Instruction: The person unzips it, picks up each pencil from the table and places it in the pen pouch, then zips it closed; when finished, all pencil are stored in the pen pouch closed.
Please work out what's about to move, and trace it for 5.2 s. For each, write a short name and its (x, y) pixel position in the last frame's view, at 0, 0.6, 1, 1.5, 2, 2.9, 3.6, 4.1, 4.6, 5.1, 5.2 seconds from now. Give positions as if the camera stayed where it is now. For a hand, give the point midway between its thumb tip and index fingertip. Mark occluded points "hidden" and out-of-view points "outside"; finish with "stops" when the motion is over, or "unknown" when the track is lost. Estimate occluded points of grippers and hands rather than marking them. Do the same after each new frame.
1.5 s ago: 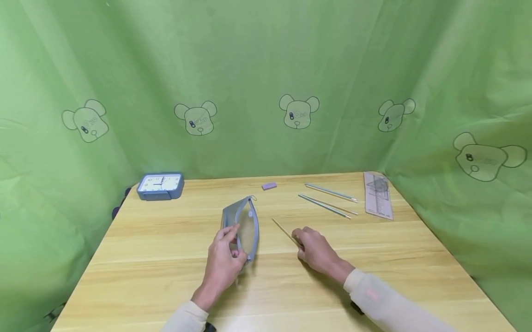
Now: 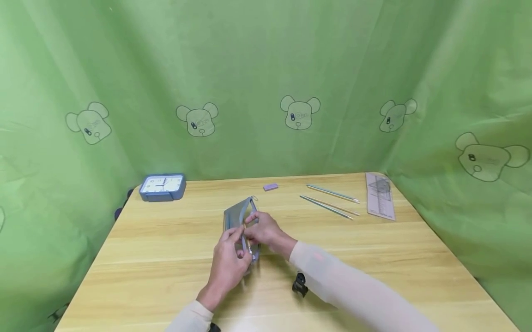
teal pencil: (326, 207) (326, 207) (326, 207) (324, 208) (320, 217) (299, 227) (276, 241) (262, 241) (253, 246) hidden hidden
right hand: (258, 228) (274, 227) (323, 215) (340, 212) (338, 220) (316, 231) (290, 243) (274, 239) (263, 234) (260, 243) (263, 240)

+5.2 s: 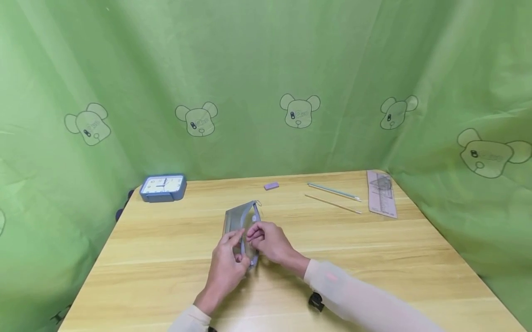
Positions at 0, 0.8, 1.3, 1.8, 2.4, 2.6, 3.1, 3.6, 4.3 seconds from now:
yellow pencil: (333, 204) (333, 204) (333, 206) (317, 222) (303, 236) (307, 224) (306, 208) (263, 250) hidden
right hand: (264, 239) (345, 208) (348, 210) (333, 225) (323, 239) (325, 227) (321, 216) (277, 248) (261, 240)

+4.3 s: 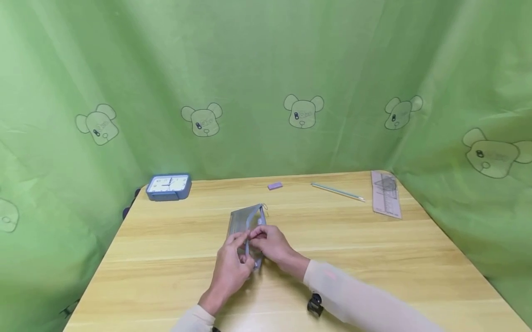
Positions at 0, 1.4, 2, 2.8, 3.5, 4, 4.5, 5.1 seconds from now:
yellow pencil: (338, 193) (338, 193) (336, 203) (303, 218) (266, 243) (254, 241) hidden hidden
right hand: (265, 238) (355, 199) (351, 204) (323, 228) (283, 246) (264, 238) (268, 240) (355, 195)

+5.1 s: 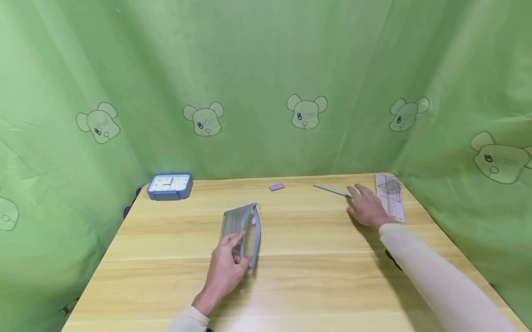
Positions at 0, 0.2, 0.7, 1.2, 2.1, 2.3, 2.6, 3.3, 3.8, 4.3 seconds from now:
gray mesh pen pouch: (241, 232) (240, 233) (239, 233) (239, 233) (240, 232) (241, 232) (245, 234) (246, 233) (256, 236) (257, 250)
teal pencil: (338, 193) (338, 193) (337, 192) (327, 203) (291, 221) (280, 237) (269, 244) hidden hidden hidden
left hand: (258, 245) (258, 246) (254, 246) (257, 245) (257, 243) (259, 244) (263, 245) (270, 246) (263, 242) (249, 242)
right hand: (358, 197) (362, 197) (356, 197) (348, 208) (311, 234) (301, 246) (287, 249) (271, 247) (298, 233) (305, 224)

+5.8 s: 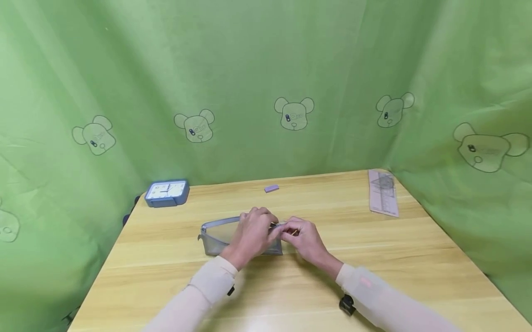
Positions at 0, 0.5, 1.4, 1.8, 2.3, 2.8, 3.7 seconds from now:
gray mesh pen pouch: (237, 236) (237, 236) (238, 238) (237, 239) (256, 243) (265, 243) (248, 252)
left hand: (293, 225) (295, 223) (280, 228) (281, 231) (261, 238) (229, 247) (217, 230)
right hand: (289, 232) (290, 232) (289, 235) (290, 236) (300, 236) (317, 236) (290, 278)

